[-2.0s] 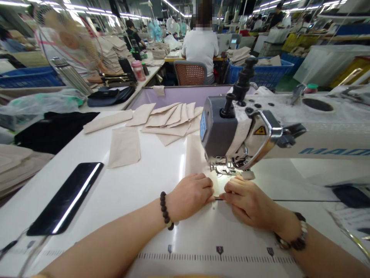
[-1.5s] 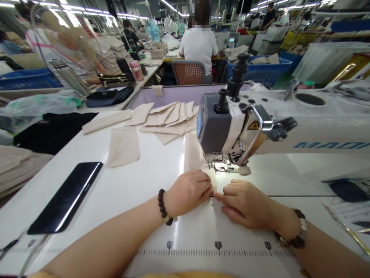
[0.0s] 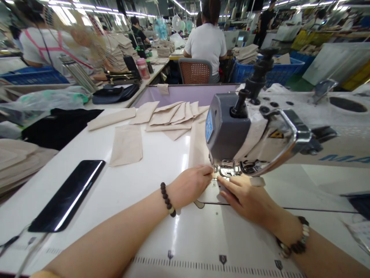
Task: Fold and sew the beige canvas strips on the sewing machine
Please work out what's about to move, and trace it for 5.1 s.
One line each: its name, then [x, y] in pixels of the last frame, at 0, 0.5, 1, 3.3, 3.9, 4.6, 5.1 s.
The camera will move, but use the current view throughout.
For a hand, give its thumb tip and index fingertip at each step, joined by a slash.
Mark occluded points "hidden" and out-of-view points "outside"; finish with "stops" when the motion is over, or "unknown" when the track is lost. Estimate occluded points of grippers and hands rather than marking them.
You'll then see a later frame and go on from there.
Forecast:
folded beige canvas piece: [200, 151] [199, 148] [200, 149] [131, 143] stops
folded beige canvas piece: hidden hidden hidden [179, 161] [179, 155] [200, 185] [203, 171]
left hand: [213, 181]/[213, 185] [213, 176]/[214, 179] [216, 179]/[214, 182] [211, 180]/[219, 179] [186, 157]/[197, 150] [213, 205]/[209, 192] [213, 189]/[214, 179]
right hand: [222, 191]/[216, 178] [222, 190]/[217, 179] [222, 190]/[217, 178] [222, 190]/[217, 182] [223, 190]/[218, 181] [225, 192]/[219, 185] [225, 189]/[220, 188]

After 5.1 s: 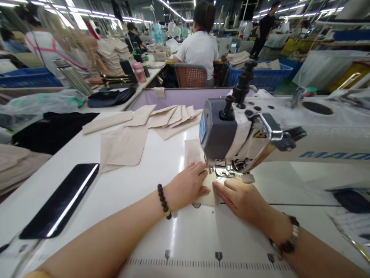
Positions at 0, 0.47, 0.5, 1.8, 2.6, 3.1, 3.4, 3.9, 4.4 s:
folded beige canvas piece: [199, 171] [200, 169] [199, 169] [197, 155] [195, 152] [177, 193] [178, 192] [177, 180] [178, 164]
left hand: [209, 189]/[210, 179] [209, 186]/[209, 174] [208, 186]/[209, 174] [208, 186]/[210, 182] [210, 181]/[211, 174] [215, 209]/[209, 203] [216, 212]/[211, 214] [211, 197]/[212, 198] [208, 181]/[212, 178]
right hand: [220, 188]/[216, 188] [219, 187]/[213, 184] [219, 187]/[213, 183] [218, 187]/[213, 178] [218, 187]/[213, 180] [222, 193]/[216, 190] [222, 209]/[220, 209] [219, 198]/[214, 192] [217, 191]/[212, 179]

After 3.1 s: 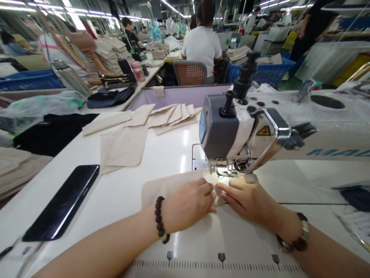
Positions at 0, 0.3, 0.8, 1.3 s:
folded beige canvas piece: [178, 193] [179, 192] [177, 180] [178, 163]
left hand: [216, 209]/[210, 203] [217, 212]/[213, 214] [212, 197]/[213, 197] [209, 180]/[213, 177]
right hand: [224, 193]/[218, 190] [224, 209]/[222, 209] [221, 198]/[216, 192] [218, 190]/[213, 178]

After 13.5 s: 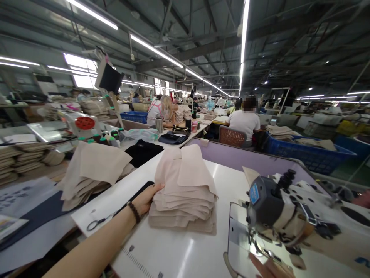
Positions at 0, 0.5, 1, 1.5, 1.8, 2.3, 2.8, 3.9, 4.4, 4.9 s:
thick stack of beige canvas panels: [183, 192] [179, 194] [213, 139] [201, 178] [201, 177] [198, 177] [200, 179] [203, 173] [203, 177] [204, 177]
flat beige canvas panel: [194, 167] [200, 166] [243, 106] [220, 159] [220, 160] [220, 160] [225, 161] [204, 237] [202, 250] [202, 250]
left hand: [167, 185]/[168, 182] [167, 187]/[171, 183] [190, 149]/[197, 141] [191, 170]/[194, 169] [191, 176]/[192, 169] [191, 176]/[192, 168] [192, 175]/[191, 166] [189, 169]/[192, 168] [193, 175]/[192, 167] [194, 176]/[193, 168]

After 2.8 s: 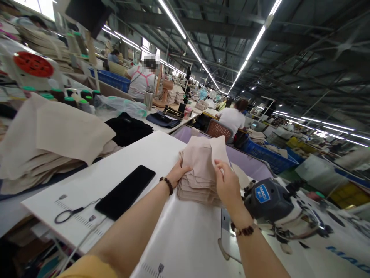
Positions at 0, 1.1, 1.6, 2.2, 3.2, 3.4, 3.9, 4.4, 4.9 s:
thick stack of beige canvas panels: [202, 172] [205, 166] [207, 171] [209, 171] [287, 218] [288, 218] [294, 235] [304, 246] [308, 260]
flat beige canvas panel: [220, 157] [192, 225] [187, 235] [187, 235] [187, 235] [187, 235] [187, 235] [176, 251] [181, 263]
left hand: [194, 167]/[190, 157] [189, 160]/[191, 159] [195, 167]/[191, 158] [195, 168]/[192, 159] unknown
right hand: [220, 169]/[215, 170] [190, 259]/[181, 260] [205, 174]/[208, 161] [206, 192]/[204, 175] [281, 242]/[282, 232] [284, 247]/[285, 235] [301, 259]/[292, 234] [313, 272]/[299, 249] outside

